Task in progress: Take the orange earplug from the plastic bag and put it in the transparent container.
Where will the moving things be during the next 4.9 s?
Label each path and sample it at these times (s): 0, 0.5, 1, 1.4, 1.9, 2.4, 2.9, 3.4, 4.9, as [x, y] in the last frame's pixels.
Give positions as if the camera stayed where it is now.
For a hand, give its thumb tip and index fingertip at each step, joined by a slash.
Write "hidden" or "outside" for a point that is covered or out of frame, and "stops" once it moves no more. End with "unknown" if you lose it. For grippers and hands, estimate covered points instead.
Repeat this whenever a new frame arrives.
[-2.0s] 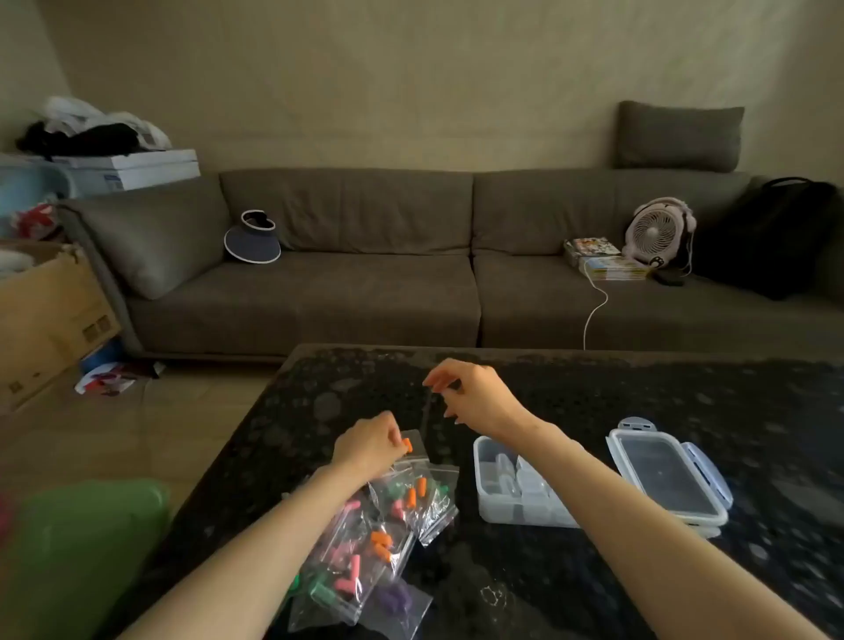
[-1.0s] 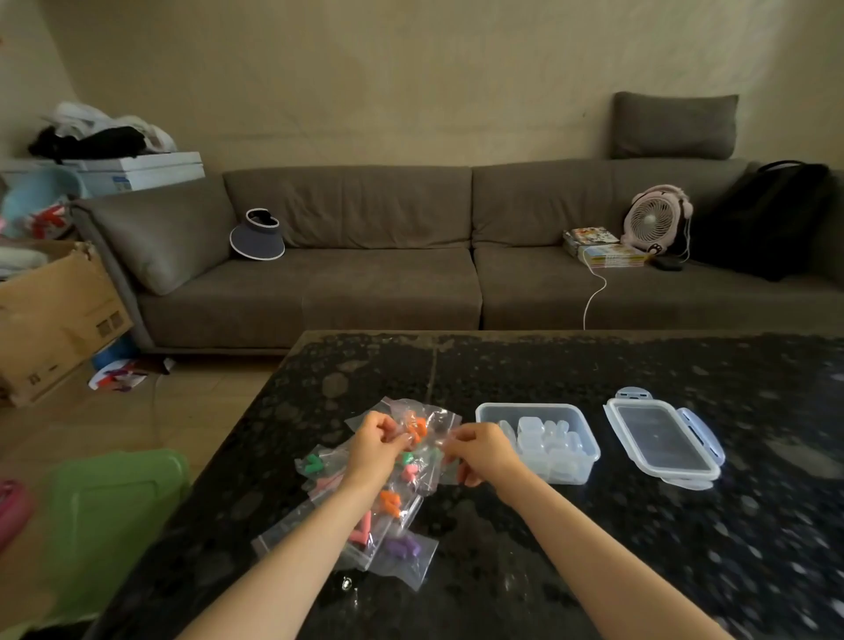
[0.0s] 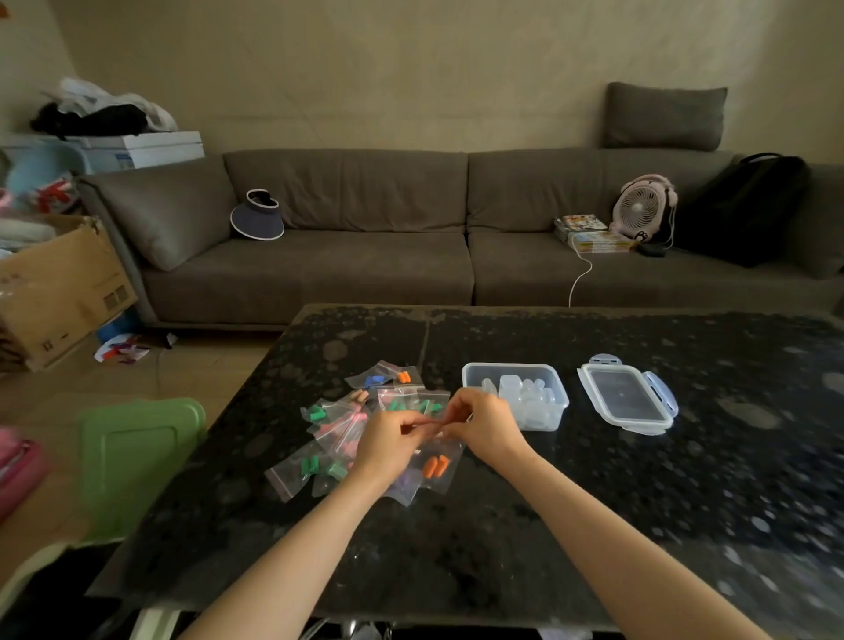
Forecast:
clear zip bag for orange earplugs: [435, 461] [410, 475] [428, 490] [410, 488] [448, 431] [439, 436] [427, 450] [432, 459] [408, 437]
pair of orange earplugs: [435, 467] [415, 476] [428, 489] [410, 481] [444, 439] [429, 423] [425, 434] [436, 436] [426, 527]
left hand: [435, 425]/[438, 417] [426, 436]/[411, 445] [444, 447]/[426, 453] [446, 442]/[425, 439] [416, 443]/[419, 458] [413, 426]/[411, 427] [421, 422]/[414, 417] [429, 423]/[422, 428] [415, 435]/[421, 429]
right hand: [439, 427]/[445, 421] [432, 444]/[435, 425] [440, 454]/[443, 447] [442, 452]/[429, 459] [461, 452]/[447, 420] [465, 465]/[454, 444] [462, 458]/[453, 450] [449, 460]/[453, 448] [427, 524]/[426, 519]

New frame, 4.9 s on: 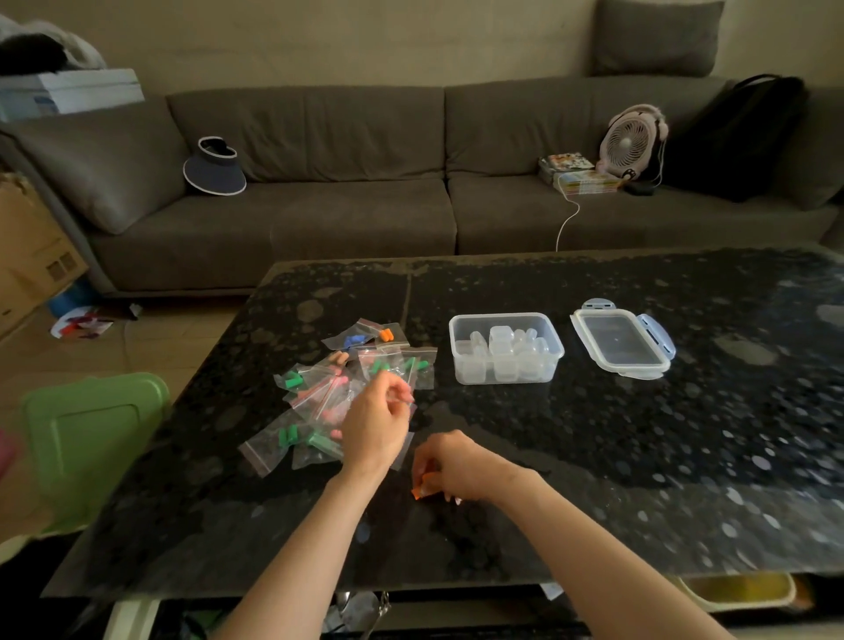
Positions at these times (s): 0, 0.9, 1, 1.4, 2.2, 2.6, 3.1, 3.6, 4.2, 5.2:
pair of orange earplugs: [418, 492] [427, 424] [426, 426] [422, 437] [420, 422] [418, 414] [414, 420] [404, 456] hidden [433, 412]
small transparent earplug case: hidden hidden hidden hidden [453, 424] [449, 409] [441, 419] [435, 429] [449, 436] [441, 416]
left hand: [400, 398]/[406, 390] [434, 400]/[453, 403] [432, 403]/[451, 404] [429, 407]/[448, 406] [427, 437]/[445, 417] [461, 416]/[452, 396] [452, 420]/[439, 412] [436, 420]/[444, 437] [430, 403]/[443, 391] [440, 424]/[441, 404]
right hand: [419, 488]/[417, 484] [493, 332]/[495, 321] [491, 340]/[489, 329] [492, 344]/[494, 336] [463, 435]/[456, 412] [458, 427]/[444, 416] [439, 411]/[431, 416] [433, 439]/[427, 420] [452, 436]/[457, 432] [446, 417]/[437, 407]

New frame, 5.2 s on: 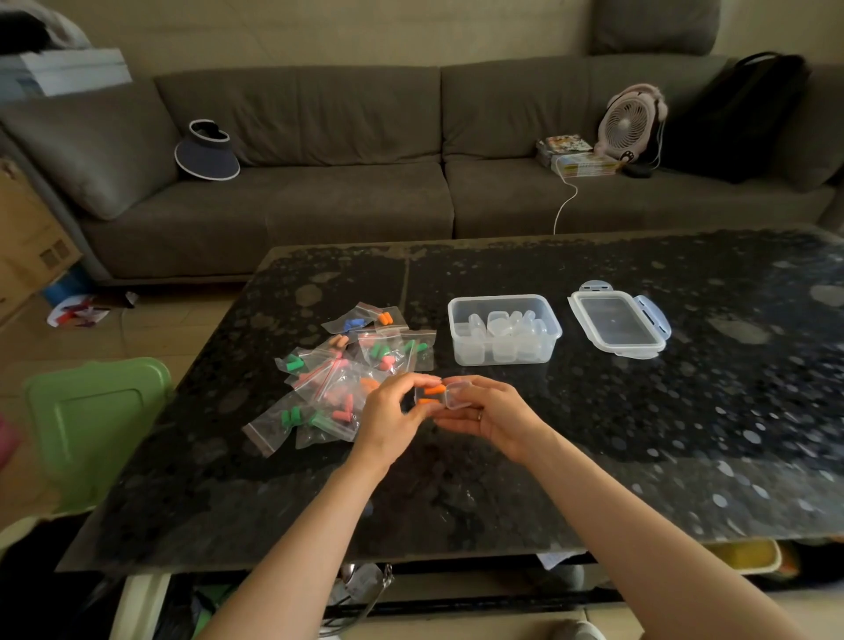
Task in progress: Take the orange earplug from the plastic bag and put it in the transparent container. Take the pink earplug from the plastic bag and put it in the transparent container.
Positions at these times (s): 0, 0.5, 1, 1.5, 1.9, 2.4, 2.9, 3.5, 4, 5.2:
clear zip bag for orange earplugs: hidden hidden hidden hidden hidden [393, 399] [240, 352] hidden hidden hidden
pair of orange earplugs: [434, 391] [429, 399] [433, 400] [435, 396] [441, 404] [457, 408] [457, 408] [457, 408] [457, 408] hidden
small transparent earplug case: [442, 395] [441, 399] [437, 397] [435, 392] [442, 400] [458, 405] stops
clear zip bag for pink earplugs: [343, 406] [343, 406] [343, 406] [343, 406] [343, 406] [343, 406] [343, 406] [343, 406] [343, 406] [397, 408]
pair of pink earplugs: [344, 410] [344, 410] [344, 410] [344, 410] [344, 410] [344, 410] [344, 410] [344, 410] hidden [395, 413]
left hand: [440, 402]/[441, 383] [440, 409]/[434, 392] [452, 413]/[428, 377] [432, 384]/[429, 384] [429, 389]/[420, 382] [392, 415]/[374, 387] [227, 371]/[223, 377] [13, 565]/outside [214, 415]/[221, 411] [411, 438]/[387, 374]
right hand: [446, 396]/[437, 386] [442, 394]/[434, 388] [440, 383]/[423, 393] [439, 391]/[436, 391] [444, 396]/[446, 396] [454, 396]/[465, 380] [383, 435]/[373, 422] [367, 443]/[354, 428] [331, 465]/[314, 441] [417, 415]/[415, 410]

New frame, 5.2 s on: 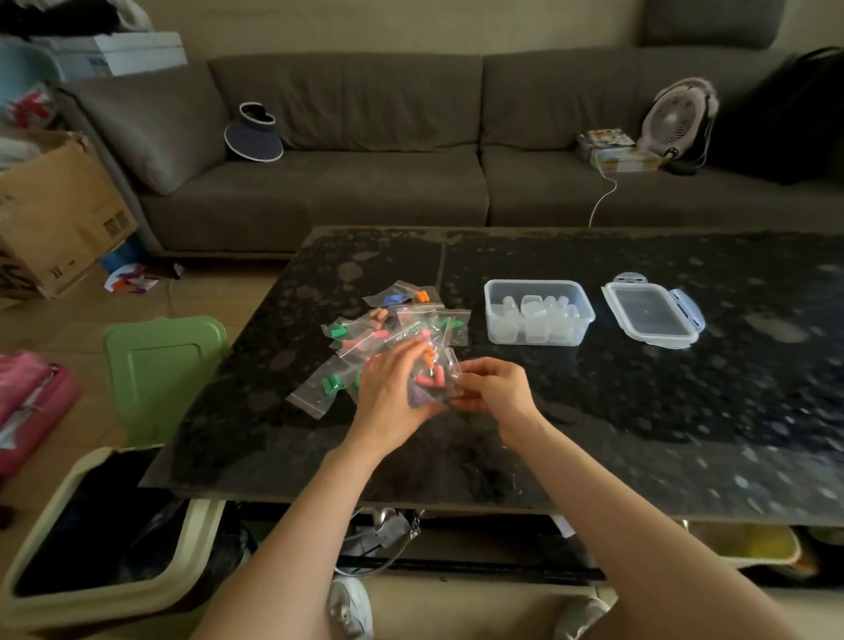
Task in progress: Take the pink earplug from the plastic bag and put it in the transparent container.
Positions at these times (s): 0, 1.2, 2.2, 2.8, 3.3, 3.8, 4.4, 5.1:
clear zip bag for pink earplugs: [434, 375] [442, 395] [437, 417] [441, 383] [455, 367] [443, 376] [458, 380] [462, 380]
pair of pink earplugs: [433, 379] [448, 392] [436, 417] [446, 392] [453, 370] [442, 378] [457, 380] [459, 408]
left hand: [448, 400]/[429, 340] [431, 356]/[445, 366] [429, 371]/[439, 385] [457, 366]/[450, 372] [446, 365]/[445, 369] [448, 364]/[421, 343] [470, 397]/[449, 351] [429, 389]/[437, 366]
right hand: [454, 380]/[453, 375] [441, 373]/[440, 355] [454, 399]/[442, 391] [449, 383]/[458, 380] [456, 382]/[471, 381] [479, 393]/[469, 379] [449, 420]/[461, 366] [449, 403]/[466, 354]

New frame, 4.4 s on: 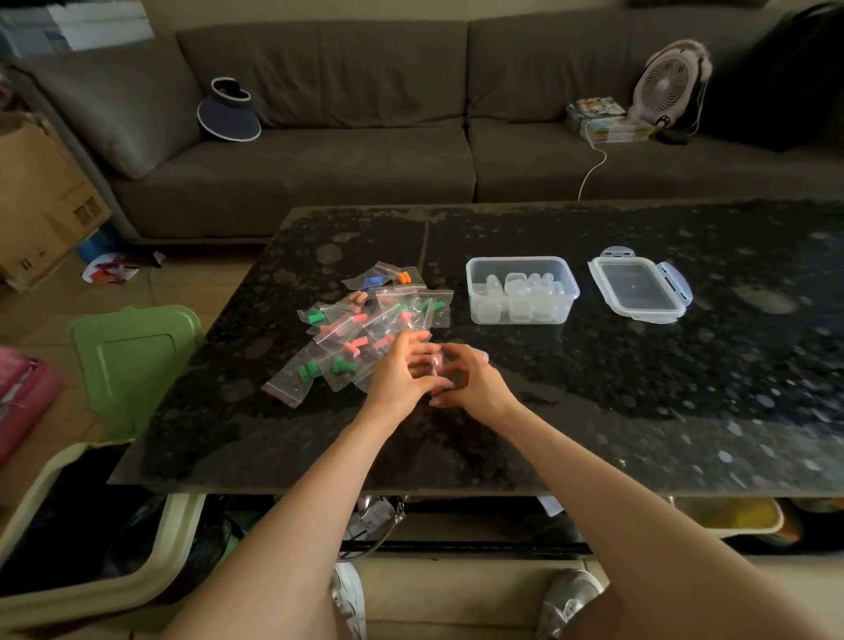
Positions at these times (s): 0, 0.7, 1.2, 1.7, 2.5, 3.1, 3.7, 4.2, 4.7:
clear zip bag for pink earplugs: [439, 363] [444, 363] [438, 358] [395, 364] hidden hidden hidden hidden hidden
pair of pink earplugs: [437, 363] [439, 392] [436, 395] [432, 386] [426, 363] [424, 359] [426, 367] [418, 366] [410, 364]
clear rectangular plastic tub: [521, 290] [521, 290] [521, 290] [521, 290] [519, 287] [500, 323] [499, 330] stops
left hand: [449, 380]/[428, 334] [408, 373]/[417, 350] [450, 360]/[438, 343] [396, 356]/[388, 334] [422, 347]/[425, 345] [420, 341]/[422, 339] [424, 349]/[429, 345] [433, 334]/[441, 353] [454, 356]/[438, 360]
right hand: [430, 405]/[442, 349] [429, 387]/[446, 336] [430, 369]/[439, 329] [432, 390]/[429, 375] [520, 336]/[499, 321] [494, 347]/[481, 341] [487, 323]/[488, 320] [450, 350]/[447, 329] [438, 373]/[433, 345]

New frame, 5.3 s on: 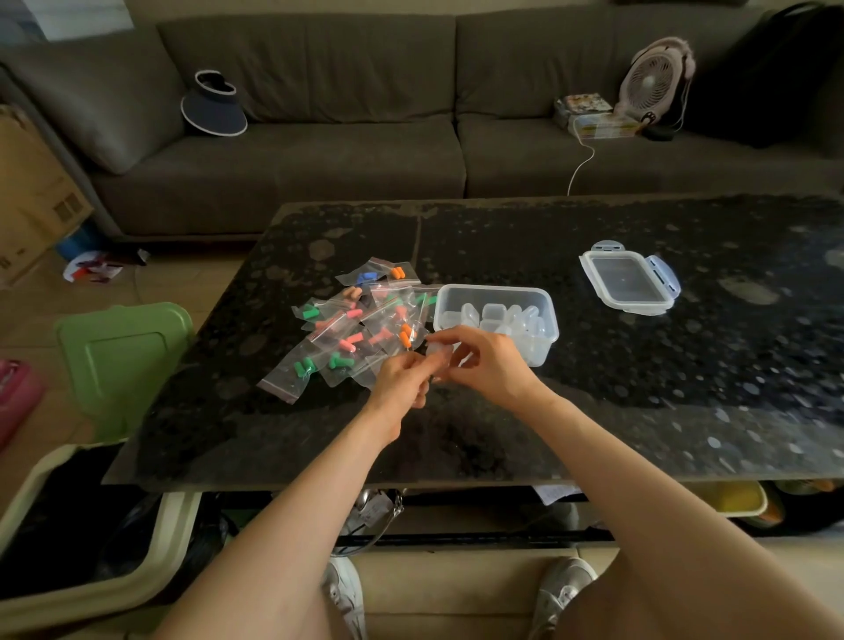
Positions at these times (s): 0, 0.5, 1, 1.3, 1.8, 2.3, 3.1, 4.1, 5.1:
clear zip bag for pink earplugs: hidden hidden hidden hidden hidden hidden hidden [409, 372] [57, 394]
pair of pink earplugs: hidden hidden [422, 358] [427, 364] [441, 359] [441, 366] [447, 372] [441, 390] [283, 385]
small transparent earplug case: [440, 356] [439, 380] [447, 387] [444, 379] [450, 363] [445, 368] [450, 368] [443, 386] [284, 381]
left hand: [448, 349]/[441, 368] [433, 364]/[429, 389] [426, 361]/[433, 331] [440, 373]/[430, 352] [440, 374]/[442, 352] [439, 377]/[446, 350] [427, 376]/[433, 353] [409, 381]/[408, 354] [60, 407]/[35, 404]
right hand: [433, 369]/[429, 339] [452, 386]/[431, 361] [443, 382]/[439, 380] [442, 368]/[433, 374] [454, 348]/[442, 351] [445, 356]/[438, 353] [442, 364]/[443, 363] [441, 380]/[449, 378] [286, 374]/[287, 366]

